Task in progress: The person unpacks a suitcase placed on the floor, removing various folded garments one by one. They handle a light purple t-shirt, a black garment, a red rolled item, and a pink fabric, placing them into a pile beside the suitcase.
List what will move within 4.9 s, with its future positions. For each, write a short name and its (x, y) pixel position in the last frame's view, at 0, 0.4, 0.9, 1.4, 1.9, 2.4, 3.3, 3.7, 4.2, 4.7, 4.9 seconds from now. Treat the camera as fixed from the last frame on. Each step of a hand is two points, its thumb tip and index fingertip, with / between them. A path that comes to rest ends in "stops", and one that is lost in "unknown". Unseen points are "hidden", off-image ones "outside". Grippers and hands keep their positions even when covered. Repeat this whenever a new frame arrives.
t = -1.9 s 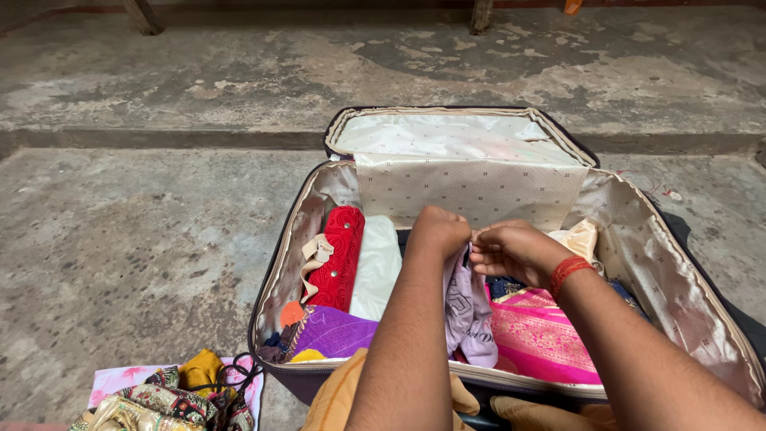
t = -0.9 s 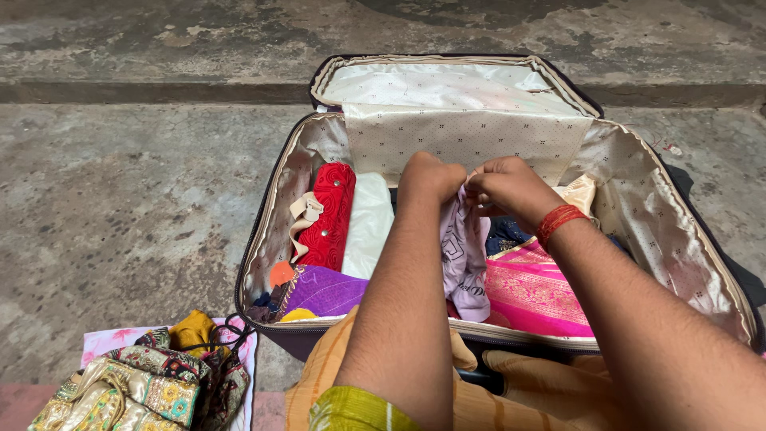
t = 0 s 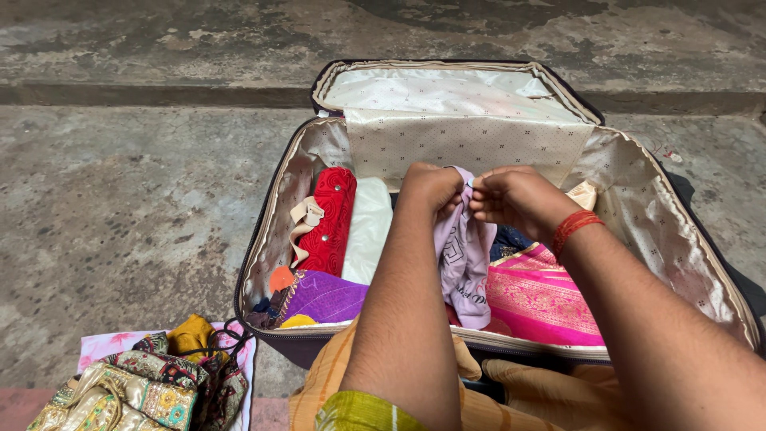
light purple printed t-shirt: (464, 251) (476, 222) (485, 167) (475, 187) (473, 204) (474, 201) (520, 164) (533, 149) (512, 197) (509, 196) (501, 204)
left hand: (457, 181)/(459, 185) (479, 175)/(450, 184) (457, 174)/(442, 172) (451, 106)/(460, 121) (433, 119)/(438, 132) (378, 144)/(378, 160) (460, 197)/(452, 228) (426, 135)/(439, 143) (415, 174)/(406, 179) (404, 150)/(401, 157) (399, 144)/(391, 122)
right hand: (483, 180)/(473, 188) (515, 139)/(506, 145) (569, 66)/(569, 81) (548, 148)/(535, 147) (493, 186)/(476, 192) (551, 148)/(537, 156) (599, 64)/(567, 49) (629, 31)/(604, 26) (595, 126)/(580, 123) (629, 129)/(610, 120) (602, 155)/(583, 149)

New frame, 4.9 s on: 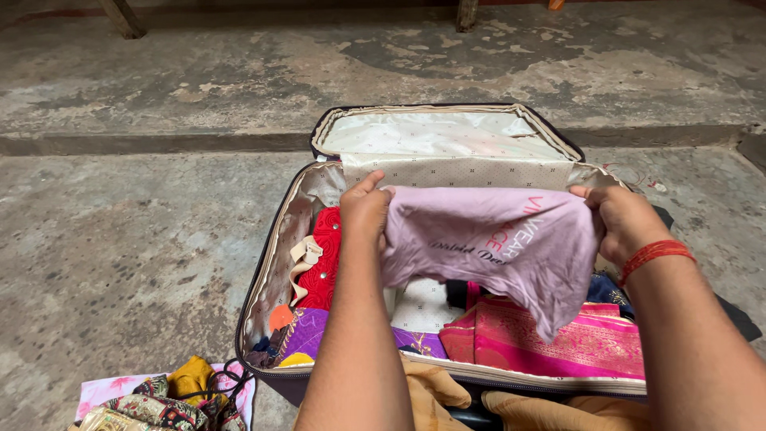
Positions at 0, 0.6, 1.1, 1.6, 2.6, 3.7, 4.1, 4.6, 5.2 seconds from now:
light purple printed t-shirt: (493, 243) (481, 264) (493, 233) (513, 240) (475, 239) (456, 252) (463, 273) (472, 283) (445, 265)
left hand: (393, 190)/(385, 170) (368, 219)/(368, 202) (376, 227)/(386, 213) (395, 211)/(397, 203) (356, 167)/(351, 167) (452, 180)/(457, 181) (472, 196)/(470, 182) (464, 225)/(452, 215) (436, 218)/(439, 221)
right hand: (584, 194)/(566, 189) (558, 225)/(543, 204) (585, 182)/(579, 185) (607, 162)/(605, 164) (571, 172)/(574, 187) (460, 194)/(459, 198) (479, 215)/(467, 205) (482, 209)/(476, 185) (471, 266)/(467, 218)

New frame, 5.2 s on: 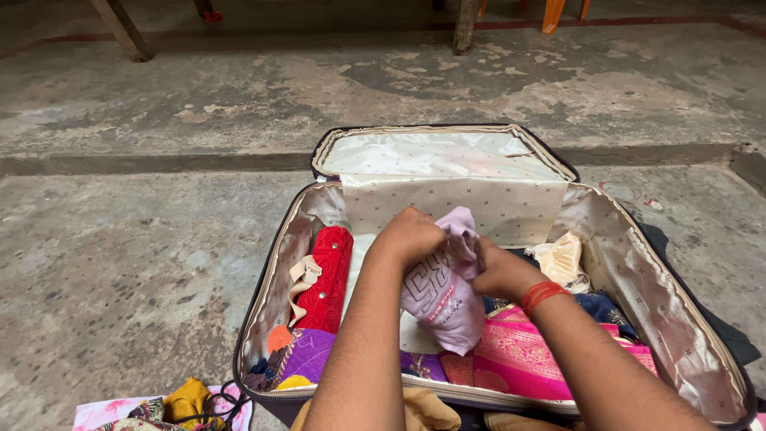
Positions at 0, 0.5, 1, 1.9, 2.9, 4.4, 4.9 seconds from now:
light purple printed t-shirt: (445, 285) (445, 303) (447, 284) (442, 278) (433, 280) (434, 293) (423, 293)
left hand: (436, 238)/(439, 241) (443, 238)/(452, 235) (440, 226)/(451, 219) (441, 225)/(452, 222) (411, 214)/(418, 212) (431, 237)/(441, 232) (415, 234)/(424, 230)
right hand: (471, 286)/(467, 238) (443, 291)/(436, 264) (468, 301)/(457, 280) (467, 301)/(451, 271) (476, 273)/(473, 263) (477, 283)/(480, 291) (479, 272)/(475, 276)

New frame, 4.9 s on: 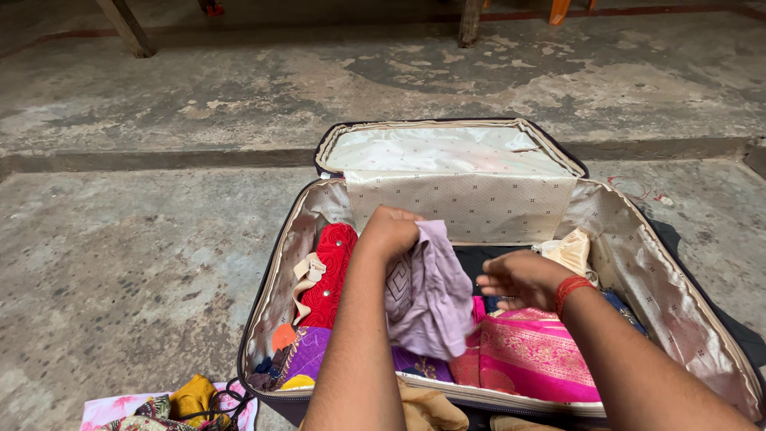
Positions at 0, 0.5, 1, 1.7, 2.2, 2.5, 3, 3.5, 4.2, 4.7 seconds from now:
light purple printed t-shirt: (429, 291) (426, 275) (437, 284) (445, 303) (461, 247) (499, 264) (469, 269) (533, 229) (638, 237) (727, 245)
left hand: (420, 230)/(430, 226) (419, 225)/(433, 215) (393, 221)/(399, 221) (445, 245)/(453, 236) (426, 216)/(394, 197) (470, 233)/(448, 198) (474, 242)/(478, 233) (520, 224)/(501, 200) (609, 292)/(588, 246) (677, 250)/(669, 247)
right hand: (486, 270)/(482, 274) (452, 309)/(454, 309) (496, 245)/(480, 229) (447, 266)/(440, 258) (488, 204)/(479, 208) (532, 188)/(498, 192) (524, 230)/(503, 201) (547, 174)/(530, 176) (715, 167)/(687, 160) outside

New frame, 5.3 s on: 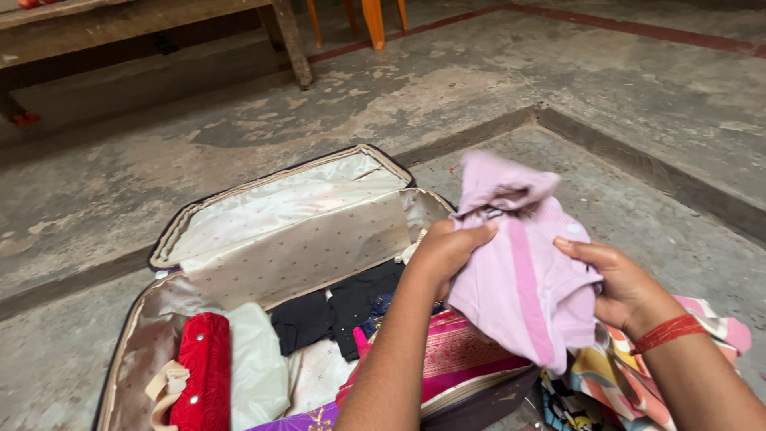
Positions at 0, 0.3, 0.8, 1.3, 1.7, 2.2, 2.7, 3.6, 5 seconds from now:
light purple printed t-shirt: (522, 269) (566, 281) (679, 310) (725, 316) (685, 344) (665, 332) (648, 335) (674, 347) (540, 334)
left hand: (496, 230)/(495, 235) (520, 247)/(481, 224) (617, 274)/(634, 255) (650, 307)/(634, 284) (616, 318)/(596, 295) (639, 373)/(640, 315) (617, 391)/(623, 332) (557, 313)/(540, 265) (272, 287)/(258, 279)
right hand: (562, 245)/(539, 245) (608, 240)/(588, 244) (731, 286)/(715, 277) (765, 308)/(762, 282) (707, 316)/(724, 322) (655, 317)/(680, 297) (635, 328)/(666, 306) (590, 297)/(607, 279) (314, 269)/(324, 252)

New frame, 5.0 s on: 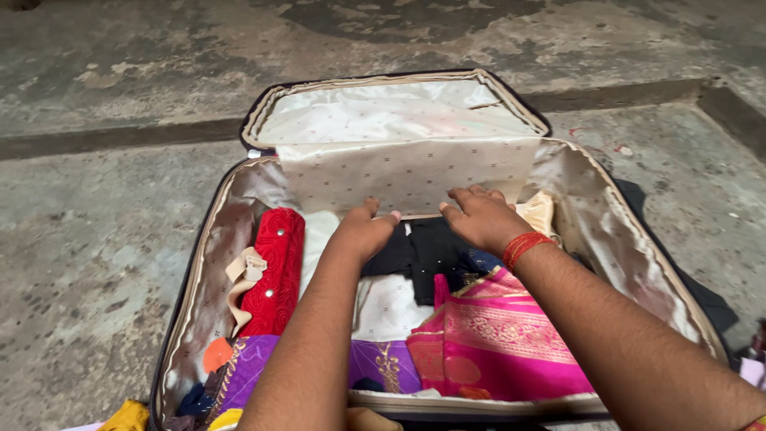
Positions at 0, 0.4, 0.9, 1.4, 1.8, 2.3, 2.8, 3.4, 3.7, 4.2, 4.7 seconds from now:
black garment with lilac trim: (390, 254) (390, 254) (390, 254) (390, 254) (377, 237) (377, 235) (396, 236) (411, 230) (409, 223) (409, 223) (404, 296)
left hand: (394, 215)/(372, 201) (373, 222)/(365, 224) (373, 229)/(362, 228) (384, 243)/(367, 238) (380, 241)/(363, 233) (378, 241)/(361, 232) (380, 222)/(367, 230) (414, 239)/(401, 230) (390, 257)/(386, 237) (368, 199)/(370, 214) (413, 229)/(408, 227)
right hand: (445, 208)/(452, 192) (415, 215)/(423, 205) (401, 231)/(411, 217) (396, 254)/(403, 234) (398, 275)/(397, 245) (403, 254)/(400, 246) (413, 232)/(413, 235) (437, 204)/(428, 213) (433, 197)/(430, 203) (451, 196)/(446, 203) (410, 272)/(400, 247)

